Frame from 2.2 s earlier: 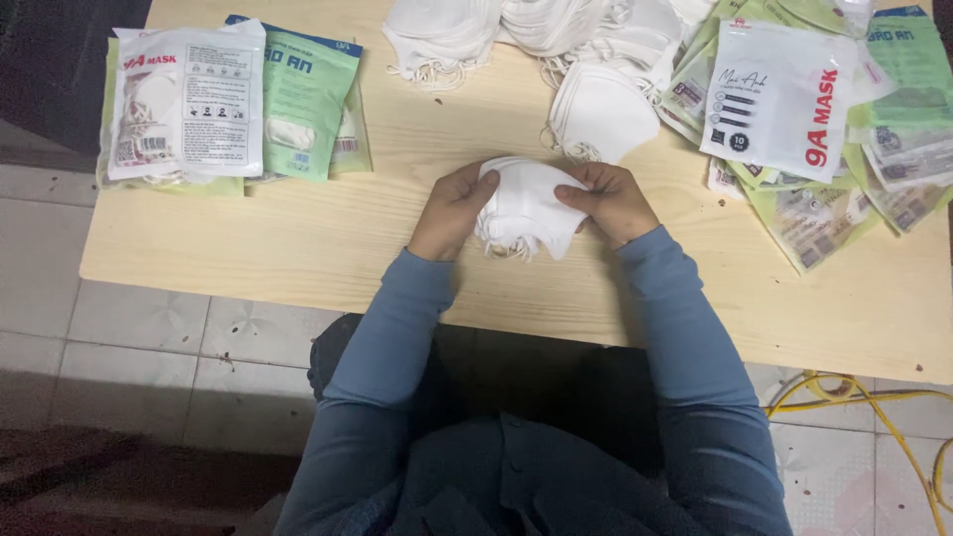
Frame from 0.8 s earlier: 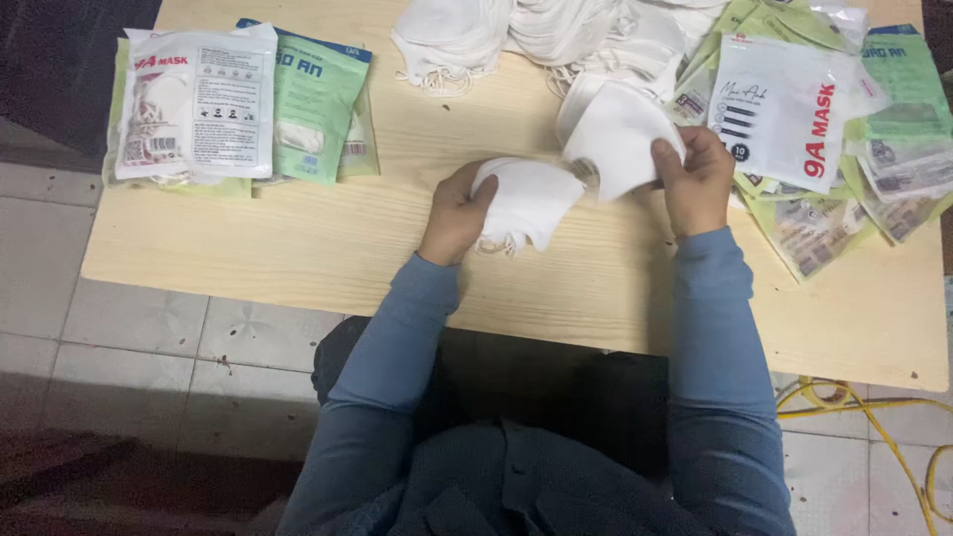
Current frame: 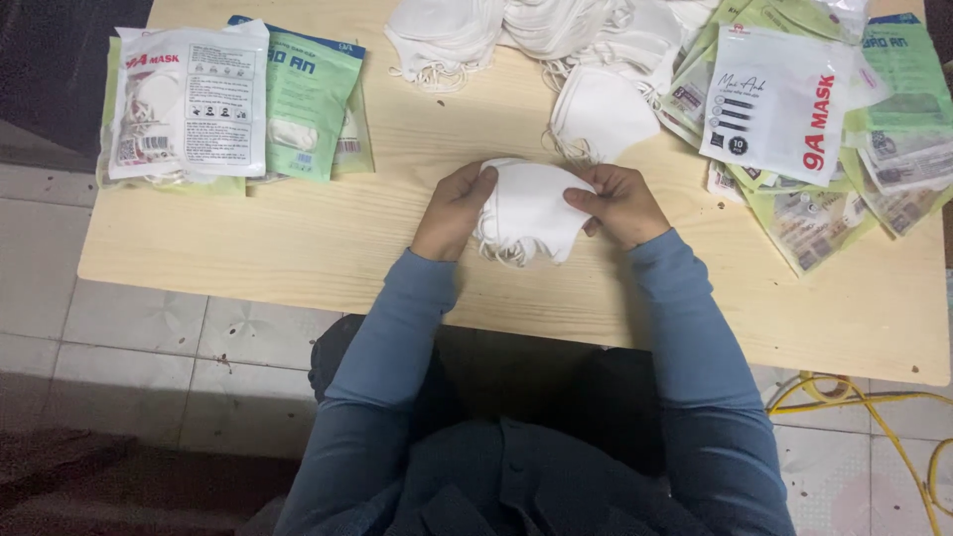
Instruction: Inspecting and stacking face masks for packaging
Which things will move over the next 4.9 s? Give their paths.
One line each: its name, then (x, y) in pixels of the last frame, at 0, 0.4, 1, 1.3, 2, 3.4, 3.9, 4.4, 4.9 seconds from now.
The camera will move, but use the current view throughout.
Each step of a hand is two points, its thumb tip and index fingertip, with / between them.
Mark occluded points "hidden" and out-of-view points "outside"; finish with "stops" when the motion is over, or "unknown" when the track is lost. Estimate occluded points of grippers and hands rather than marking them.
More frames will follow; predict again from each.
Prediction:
stack of white masks: (529, 208) (532, 209) (537, 212) (536, 211) (517, 203) (528, 210) (512, 210) (534, 213) (535, 233)
white face mask: (608, 113) (608, 113) (608, 113) (608, 113) (617, 119) (610, 117) (569, 188) (545, 207) hidden
left hand: (496, 165)/(505, 158) (509, 174)/(512, 159) (507, 189)/(521, 171) (508, 192)/(518, 174) (494, 187)/(506, 170) (498, 174)/(504, 173) (491, 166)/(501, 169) (500, 164)/(513, 173) (521, 181)/(532, 191)
right hand: (562, 194)/(570, 190) (585, 165)/(589, 161) (624, 138)/(648, 113) (619, 136)/(660, 94) (663, 130)/(672, 127) (645, 115)/(657, 112) (600, 169)/(610, 153) (574, 187)/(583, 174) (547, 201)/(556, 181)

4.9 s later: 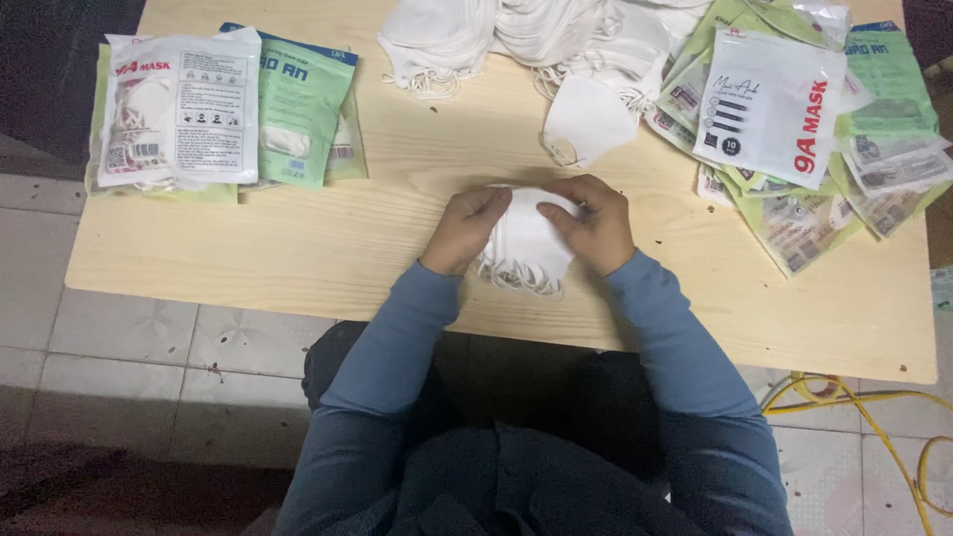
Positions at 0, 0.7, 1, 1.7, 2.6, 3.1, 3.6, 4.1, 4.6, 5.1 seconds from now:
stack of white masks: (526, 238) (525, 247) (526, 253) (533, 237) (527, 217) (498, 210) (454, 170) (442, 161) (456, 168) (491, 197)
bundle of folded white masks: (438, 34) (438, 34) (438, 34) (438, 34) (438, 34) (438, 34) (438, 34) outside (637, 105) (586, 169)
white face mask: (590, 121) (590, 121) (590, 121) (590, 121) (573, 125) (532, 181) hidden hidden hidden hidden
left hand: (511, 187)/(522, 197) (516, 192)/(526, 203) (515, 193)/(528, 205) (507, 183)/(517, 199) (492, 190)/(508, 162) (480, 162)/(484, 158) (437, 154)/(444, 143) (423, 150)/(431, 137) (432, 148)/(437, 139) (460, 165)/(465, 159)
right hand: (538, 206)/(546, 186) (535, 212)/(542, 200) (536, 213)/(537, 198) (556, 216)/(559, 199) (587, 130)/(615, 93) (559, 147)/(558, 133) (484, 79)/(461, 22) outside (655, 93)/(671, 70) (606, 152)/(612, 128)

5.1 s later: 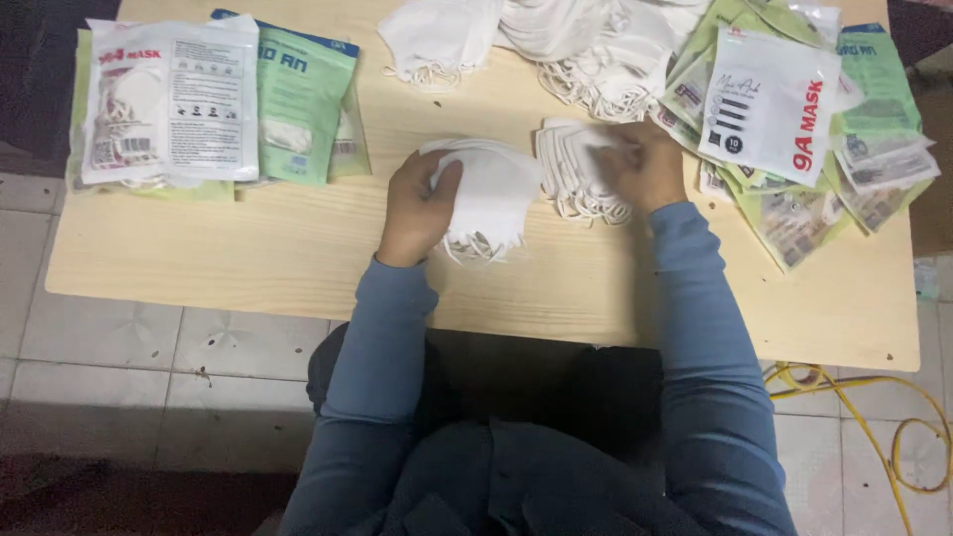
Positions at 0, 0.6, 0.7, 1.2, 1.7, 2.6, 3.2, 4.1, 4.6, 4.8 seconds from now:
stack of white masks: (488, 194) (514, 245) (511, 245) (514, 237) (512, 234) (517, 228) (505, 221) (504, 227) (519, 224) (523, 224)
bundle of folded white masks: (581, 167) (567, 180) (566, 178) (567, 172) (570, 173) (570, 112) stops
white face mask: hidden hidden hidden hidden hidden (591, 128) (603, 162) (550, 218) (530, 220) (531, 221)
left hand: (459, 161)/(462, 155) (488, 207)/(502, 194) (485, 210)/(502, 203) (487, 201)/(506, 198) (486, 200)/(506, 197) (488, 199)/(508, 195) (475, 191)/(497, 186) (487, 181)/(496, 176) (495, 184)/(510, 180) (504, 193)/(515, 187)
right hand: (600, 151)/(606, 128) (577, 187)/(600, 152) (584, 187)/(605, 156) (602, 175)/(609, 162) (566, 188)/(600, 148) (605, 151)/(619, 127) (624, 141)/(642, 125) (563, 187)/(570, 179) (544, 191)/(553, 184) (543, 187)/(550, 181)

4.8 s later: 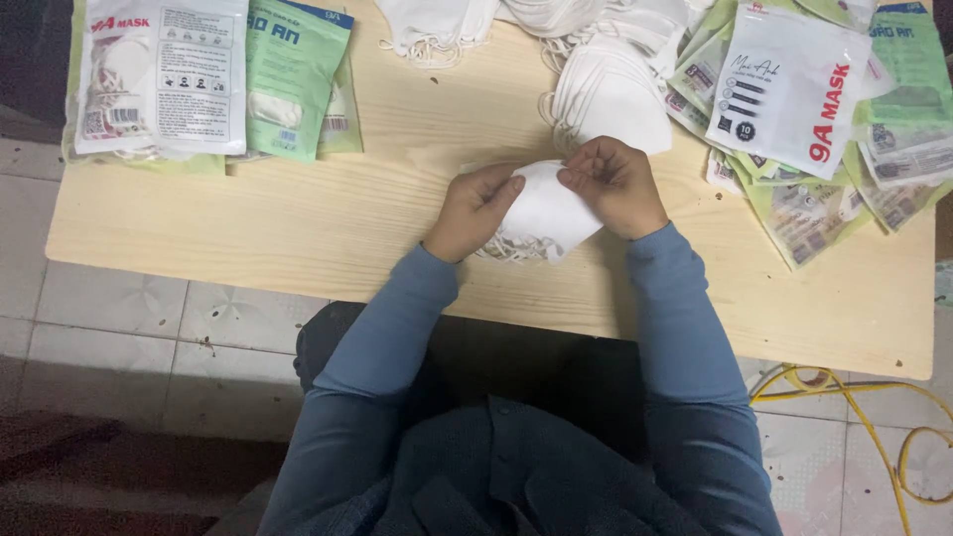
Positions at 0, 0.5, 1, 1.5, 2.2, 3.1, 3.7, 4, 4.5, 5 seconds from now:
stack of white masks: (539, 208) (535, 203) (527, 198) (530, 195) (472, 142) (505, 186) (519, 196) (522, 201) (521, 205) (515, 198)
white face mask: (621, 104) (619, 112) (629, 126) (538, 186) (473, 134) hidden hidden hidden hidden hidden
white face mask: hidden hidden hidden hidden hidden (608, 132) (530, 192) (526, 196) (525, 199) hidden
white face mask: hidden hidden hidden hidden hidden hidden (622, 116) (622, 116) (616, 125) (615, 135)
left hand: (521, 176)/(532, 169) (502, 159)/(512, 159) (496, 156)/(508, 149) (496, 149)/(506, 139) (415, 115)/(425, 99) (485, 150)/(495, 140) (492, 152)/(505, 145) (497, 158)/(509, 146) (491, 167)/(503, 145) (490, 180)/(511, 166)
right hand: (562, 170)/(570, 163) (634, 150)/(673, 110) (664, 119)/(678, 114) (567, 165)/(576, 167) (535, 185)/(554, 141) (645, 119)/(643, 112) (550, 165)/(556, 160) (546, 168)/(551, 163) (626, 145)/(655, 109) (650, 129)/(662, 120)

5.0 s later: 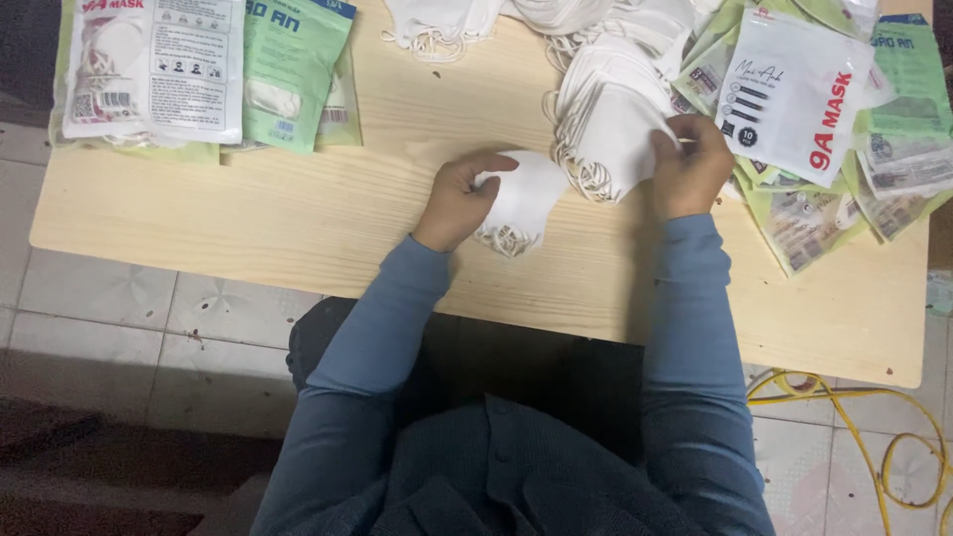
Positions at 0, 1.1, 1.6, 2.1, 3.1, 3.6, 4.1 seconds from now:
white face mask: (621, 137) (542, 200) (554, 191) (535, 192) hidden hidden hidden
white face mask: hidden hidden hidden (620, 108) (616, 139) (540, 195) (538, 193)
left hand: (495, 179)/(516, 166) (501, 152)/(518, 160) (498, 139)/(517, 153) (500, 164)/(505, 150) (496, 164)/(509, 157) (514, 156)/(522, 165) (510, 155)/(517, 162)
right hand: (655, 133)/(668, 124) (568, 164)/(575, 156) (590, 153)/(592, 149) (619, 137)/(622, 132) (649, 130)/(659, 130) (577, 162)/(582, 155) (631, 152)/(674, 114)

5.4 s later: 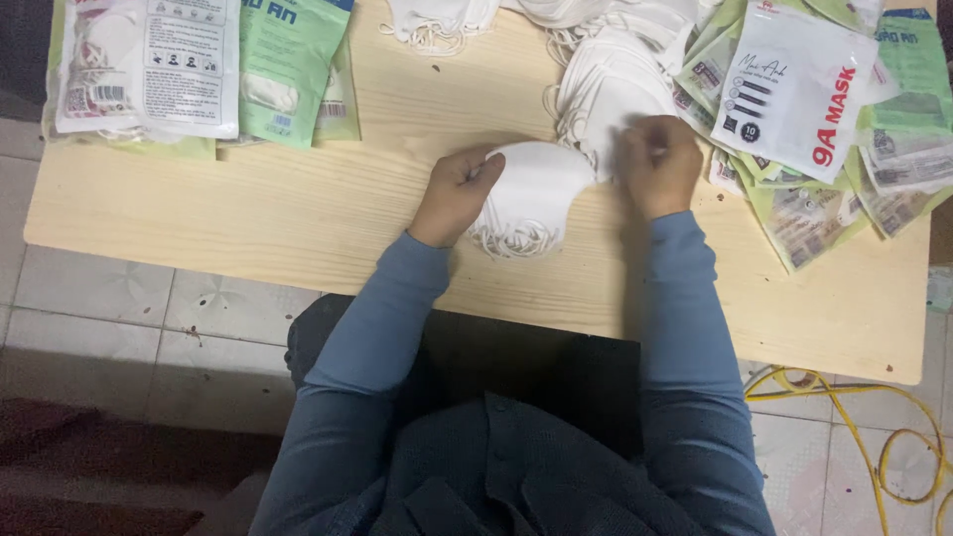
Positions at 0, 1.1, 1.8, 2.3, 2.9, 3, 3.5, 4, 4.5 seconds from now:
white face mask: (621, 104) (595, 172) (542, 186) (542, 188) hidden hidden hidden hidden hidden
white face mask: hidden hidden (620, 116) (625, 119) (619, 135) (589, 164) (541, 191) (542, 192) hidden
white face mask: hidden hidden hidden hidden hidden hidden (620, 102) (612, 121) (583, 178)
left hand: (508, 152)/(515, 154) (501, 149)/(509, 154) (505, 156)/(511, 149) (505, 158)/(508, 150) (501, 173)/(519, 164) (501, 167)/(518, 160) (510, 158)/(515, 158) (507, 158)/(513, 158) (501, 151)/(508, 154)
right hand: (627, 134)/(638, 121) (618, 142)/(627, 135) (627, 144)/(650, 123) (630, 148)/(657, 135) (643, 127)/(659, 116) (609, 150)/(624, 134) (622, 138)/(628, 126) (642, 137)/(657, 129) (614, 146)/(626, 138)

